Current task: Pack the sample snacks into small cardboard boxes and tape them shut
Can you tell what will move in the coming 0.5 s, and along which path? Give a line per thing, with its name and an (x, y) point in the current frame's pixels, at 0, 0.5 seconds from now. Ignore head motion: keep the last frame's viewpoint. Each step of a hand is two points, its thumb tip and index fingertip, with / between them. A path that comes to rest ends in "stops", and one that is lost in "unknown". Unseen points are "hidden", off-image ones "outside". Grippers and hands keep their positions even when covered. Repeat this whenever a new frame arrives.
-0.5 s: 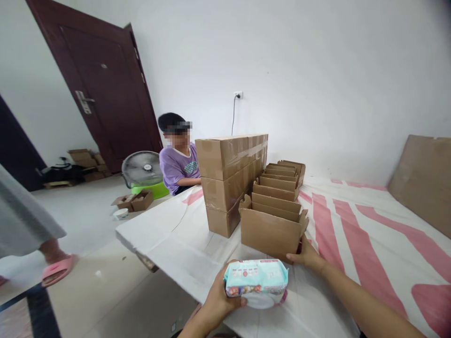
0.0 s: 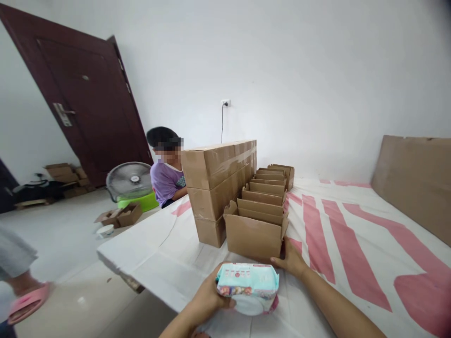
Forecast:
light blue wipes pack: (247, 286) (248, 259)
left hand: (233, 309)/(235, 267) (237, 271)/(238, 245)

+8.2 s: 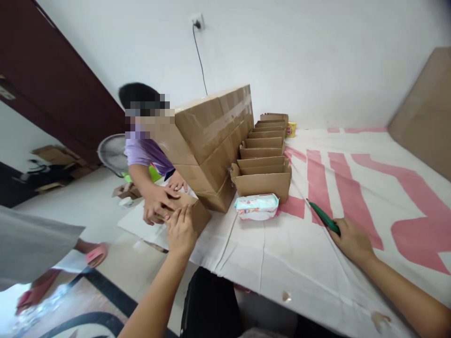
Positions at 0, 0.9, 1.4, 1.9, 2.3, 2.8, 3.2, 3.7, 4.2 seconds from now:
green utility knife: (324, 218) (322, 217) (321, 217) (321, 217) (321, 217) (321, 217) (319, 215) (321, 210) (287, 218)
small cardboard box with clear tape: (187, 214) (171, 212) (171, 214) (176, 216) (221, 251) (275, 253) stops
left hand: (189, 220)/(189, 206) (185, 223)/(191, 206) (175, 200)/(179, 197) (170, 202)/(171, 196) (200, 229)/(202, 218) (246, 232)/(253, 224) (246, 233)/(253, 224) (242, 237)/(250, 223) (242, 237)/(250, 222)

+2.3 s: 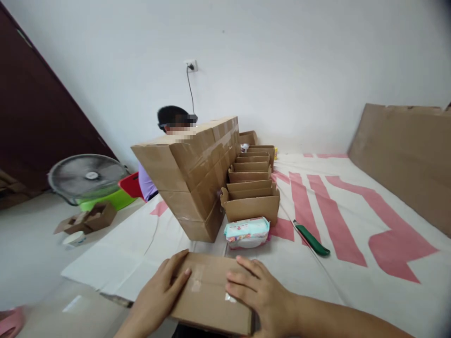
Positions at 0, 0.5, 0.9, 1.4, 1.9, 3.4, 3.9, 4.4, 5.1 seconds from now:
green utility knife: (311, 238) (311, 238) (309, 238) (309, 231) (281, 243) (324, 267) (362, 270) (344, 290) hidden
small cardboard box with clear tape: (211, 293) (274, 286) (274, 288) (277, 289) (275, 288) (273, 287) (271, 286) (274, 286) (270, 285)
left hand: (186, 266)/(188, 252) (241, 264)/(247, 253) (240, 265)/(247, 254) (236, 271)/(244, 252) (236, 271)/(243, 252) (236, 268)/(244, 251) (236, 266)/(243, 250) (232, 269)/(234, 240) (234, 269)/(237, 245)
right hand: outside/(224, 289) outside/(295, 284) (309, 244)/(308, 237) (310, 238)/(308, 229) (284, 247)/(275, 237) (330, 270)/(317, 272) (364, 271)/(351, 264) (350, 297)/(338, 280) (302, 280)/(285, 278)

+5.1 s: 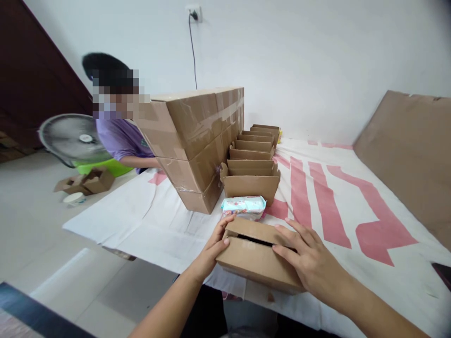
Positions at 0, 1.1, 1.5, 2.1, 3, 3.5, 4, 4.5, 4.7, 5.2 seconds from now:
left hand: (228, 238)/(232, 218) (229, 238)/(232, 217) (229, 238)/(234, 219) (228, 237)/(233, 220) (230, 237)/(234, 219) (231, 237)/(233, 220) (232, 235)/(233, 219) (232, 236)/(233, 219) (230, 236)/(233, 219) (220, 254)/(225, 245)
right hand: (291, 252)/(276, 249) (291, 250)/(283, 252) (300, 259)/(292, 264) (319, 247)/(318, 255) (321, 318)/(318, 327) (277, 308)/(270, 308) (352, 319)/(349, 319) (354, 314)/(354, 319) (351, 314)/(346, 311) (358, 312)/(354, 303)

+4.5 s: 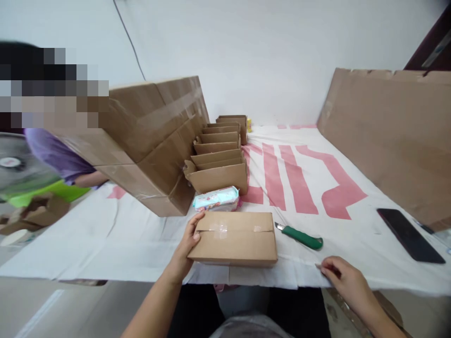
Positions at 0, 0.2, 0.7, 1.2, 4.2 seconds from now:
small cardboard box with clear tape: (234, 238) (236, 238) (236, 240) (237, 246) (223, 243)
green and white snack pack: hidden hidden hidden (237, 253) (242, 236)
left hand: (200, 231)/(203, 215) (198, 231)/(203, 215) (183, 251)/(191, 241) (193, 286)/(210, 272) (247, 226)/(245, 219)
right hand: (322, 266)/(323, 270) (319, 267)/(317, 266) (325, 263)/(323, 257) (280, 274)/(273, 245) (253, 254)/(254, 255)

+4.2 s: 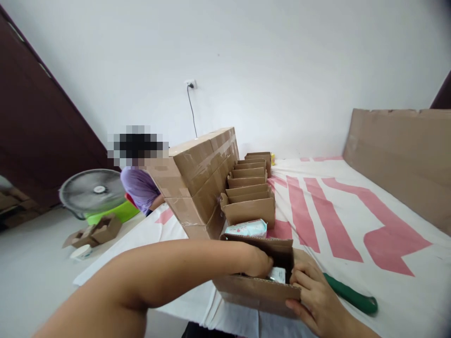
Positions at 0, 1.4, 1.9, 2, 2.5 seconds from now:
small cardboard box with clear tape: (258, 280) (241, 258) stops
green and white snack pack: (276, 275) (250, 178) (250, 182) (250, 182) (264, 197)
left hand: (280, 264)/(277, 256) (243, 180)/(242, 178) (243, 178)/(243, 178) (245, 179)/(244, 178) (256, 209)/(249, 190)
right hand: (290, 298)/(291, 301) (256, 175)/(257, 172) (252, 180)/(261, 172) (253, 181)/(264, 173) (282, 200)/(288, 201)

